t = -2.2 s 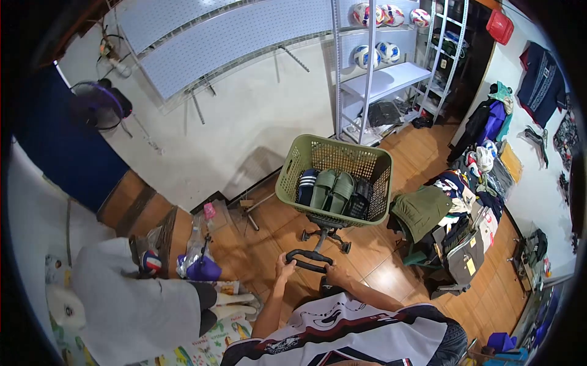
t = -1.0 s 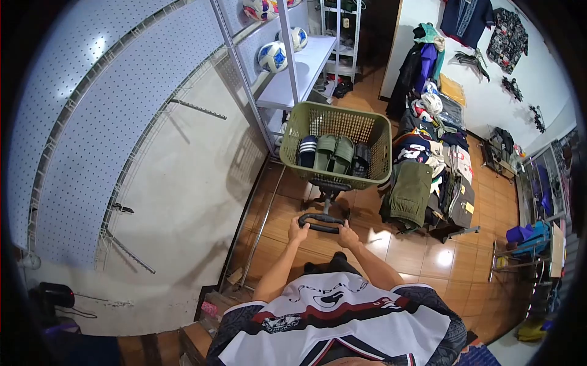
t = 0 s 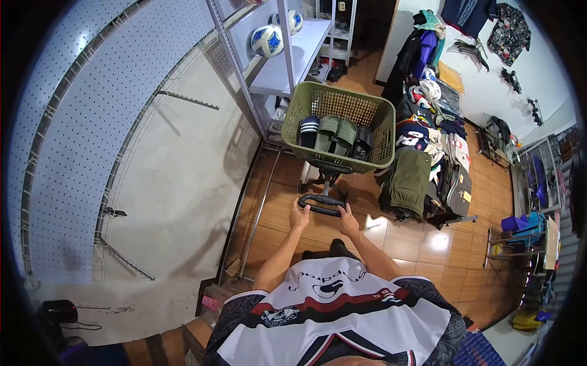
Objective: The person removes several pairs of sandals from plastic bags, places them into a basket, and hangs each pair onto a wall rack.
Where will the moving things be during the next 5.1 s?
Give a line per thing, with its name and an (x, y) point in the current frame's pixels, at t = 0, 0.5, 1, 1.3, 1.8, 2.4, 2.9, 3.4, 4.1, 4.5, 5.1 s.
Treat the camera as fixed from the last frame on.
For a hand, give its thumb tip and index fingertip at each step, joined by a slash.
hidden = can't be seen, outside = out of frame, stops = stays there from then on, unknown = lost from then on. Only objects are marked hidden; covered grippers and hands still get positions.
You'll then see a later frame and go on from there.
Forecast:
pair of olive green sandals: (336, 136) (336, 136) (336, 136) (336, 136) (336, 136) (336, 138) (336, 119) (252, 151) (129, 272) (73, 299) (60, 286)
left hand: (309, 206)/(297, 198) (310, 205)/(298, 197) (295, 201)/(296, 204) (314, 161)/(313, 162) (326, 135)/(321, 132) (323, 146)/(315, 140) (320, 133)/(314, 123) (251, 191)/(238, 182) (162, 303)/(148, 302) (106, 323)/(95, 325) (87, 309)/(77, 310)
right hand: (342, 221)/(340, 205) (343, 220)/(344, 203) (363, 206)/(363, 207) (366, 160)/(363, 165) (351, 148)/(355, 149) (347, 152)/(354, 152) (350, 131)/(356, 128) (257, 158)/(279, 141) (149, 258)/(136, 242) (84, 276)/(66, 263) (69, 271)/(56, 257)

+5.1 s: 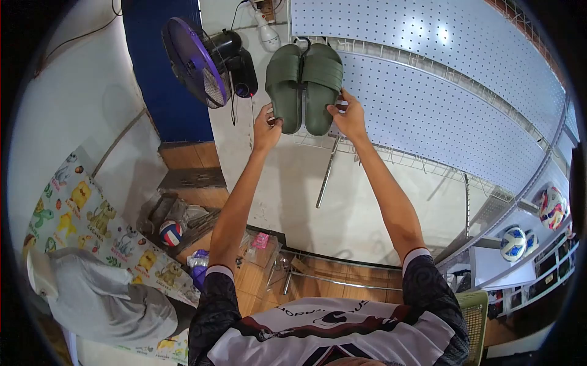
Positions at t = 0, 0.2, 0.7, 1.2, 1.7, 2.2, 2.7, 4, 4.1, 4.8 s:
pair of black Adidas logo sandals: (440, 357) (440, 357) (440, 357) (440, 357) (440, 357) (440, 357) (440, 357) (440, 355) (441, 355) (470, 332)
left hand: (279, 119)/(274, 104) (282, 112)/(277, 97) (292, 111)/(283, 96) (294, 109)/(286, 98) (288, 118)/(275, 106) (280, 280)/(279, 276) (377, 284)/(380, 277) (439, 352)/(439, 340) (439, 351)/(439, 341) (455, 325)/(465, 317)
right hand: (329, 107)/(338, 88) (334, 102)/(341, 82) (333, 102)/(339, 91) (332, 107)/(340, 95) (332, 117)/(347, 105) (355, 298)/(359, 296) (404, 321)/(407, 320) outside outside (460, 349)/(466, 351)

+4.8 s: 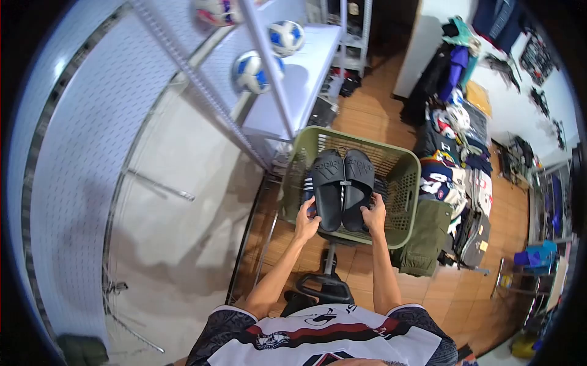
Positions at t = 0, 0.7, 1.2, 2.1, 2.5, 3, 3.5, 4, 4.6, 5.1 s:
pair of black Adidas logo sandals: (343, 189) (125, 329) (73, 337) (61, 290) (62, 293) stops
pair of navy white-striped sandals: (309, 186) (309, 186) (309, 186) (309, 186) (309, 186) (309, 186) (309, 186) (309, 186) (309, 186) (325, 189)
left hand: (319, 217)/(315, 197) (152, 357)/(136, 352) outside/(90, 365) (91, 319)/(77, 320) (92, 320)/(76, 322) (116, 342)/(103, 342) (249, 342)/(243, 333) (259, 281)/(255, 268) (319, 199)/(311, 192) (316, 197)/(301, 190)
right hand: (363, 207)/(372, 194) (145, 329)/(132, 316) (83, 334)/(70, 319) (78, 286)/(63, 265) (79, 291)/(64, 270) (104, 308)/(88, 293) (261, 321)/(264, 314) (298, 273)/(299, 265) (348, 206)/(349, 206) (335, 207)/(342, 202)

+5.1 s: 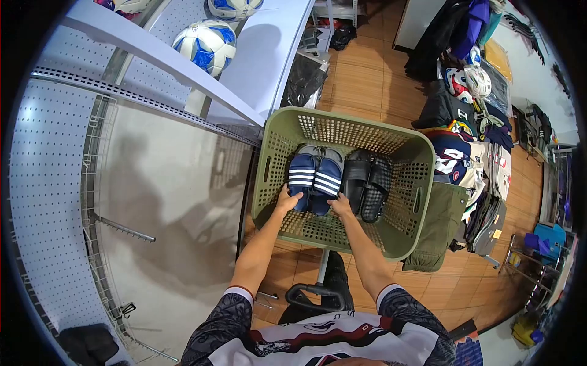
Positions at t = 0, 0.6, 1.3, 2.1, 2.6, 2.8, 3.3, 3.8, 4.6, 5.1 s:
pair of navy white-striped sandals: (314, 182) (319, 186) (155, 292) (50, 305) (47, 276) stops
left hand: (302, 193)/(284, 183) (296, 205)/(288, 185) (176, 322)/(155, 310) (82, 343)/(69, 337) (76, 310)/(64, 310) (76, 305)/(64, 307) (78, 309)/(65, 312) (90, 316)/(75, 315) (231, 312)/(226, 301) (328, 244)/(328, 229)
right hand: (327, 201)/(337, 191) (329, 206)/(341, 196) (164, 308)/(182, 284) (55, 322)/(39, 285) (52, 291)/(40, 254) (53, 286)/(41, 250) (52, 288)/(37, 249) (59, 290)/(46, 256) (272, 315)/(274, 317) (369, 235)/(364, 243)

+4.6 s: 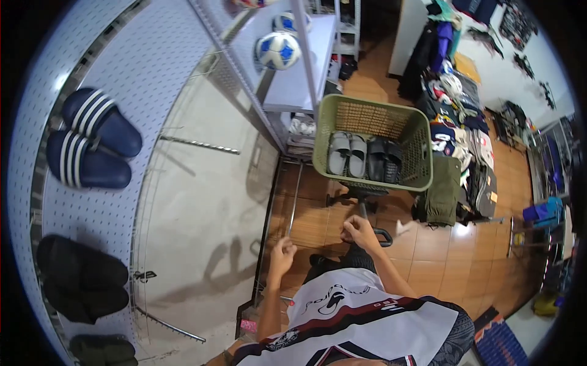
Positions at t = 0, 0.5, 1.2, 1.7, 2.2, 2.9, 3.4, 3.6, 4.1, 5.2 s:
pair of black ribbed sandals: (385, 160) (385, 160) (385, 156) (385, 156) (382, 134) (268, 138) (200, 52) (185, 28) (168, 27) (153, 40)
left hand: (294, 246)/(288, 237) (378, 160)/(375, 154) (378, 167)/(365, 163) (376, 170)/(367, 164) (370, 160)/(361, 147) (270, 200)/(249, 183) (211, 121)/(186, 105) (194, 85)/(171, 72) (181, 68)/(159, 60) (178, 75)/(147, 75)
right hand: (346, 223)/(346, 228) (401, 158)/(399, 168) (392, 169)/(401, 170) (396, 166)/(405, 169) (386, 137)/(406, 145) (287, 144)/(309, 131) (231, 56)/(255, 32) (210, 27)/(236, 8) (191, 23)/(210, 8) (169, 36)/(184, 18)

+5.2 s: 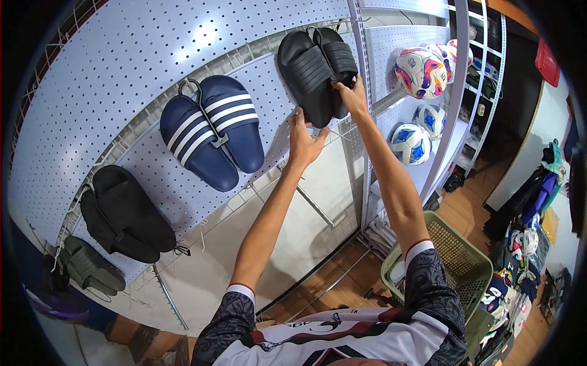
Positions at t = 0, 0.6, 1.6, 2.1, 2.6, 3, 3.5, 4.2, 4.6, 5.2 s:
pair of gray sandals: (398, 273) (398, 273) (398, 273) (398, 273) (398, 273) (408, 270) (403, 274) (422, 269) (418, 242) (169, 171)
left hand: (326, 130)/(298, 108) (324, 139)/(300, 114) (291, 335)/(290, 336) (339, 322)/(340, 317) (420, 283)/(419, 278) (404, 275)/(400, 267) (398, 279)/(390, 268) (411, 273)/(408, 266) (395, 274)/(391, 257) (160, 299)/(130, 269)
right hand: (333, 83)/(353, 72) (338, 90)/(363, 82) (354, 324)/(353, 320) (376, 347)/(377, 345) (439, 303)/(439, 302) (422, 289)/(421, 291) (412, 288)/(419, 289) (432, 286)/(434, 285) (434, 278)/(439, 271) (226, 276)/(235, 228)

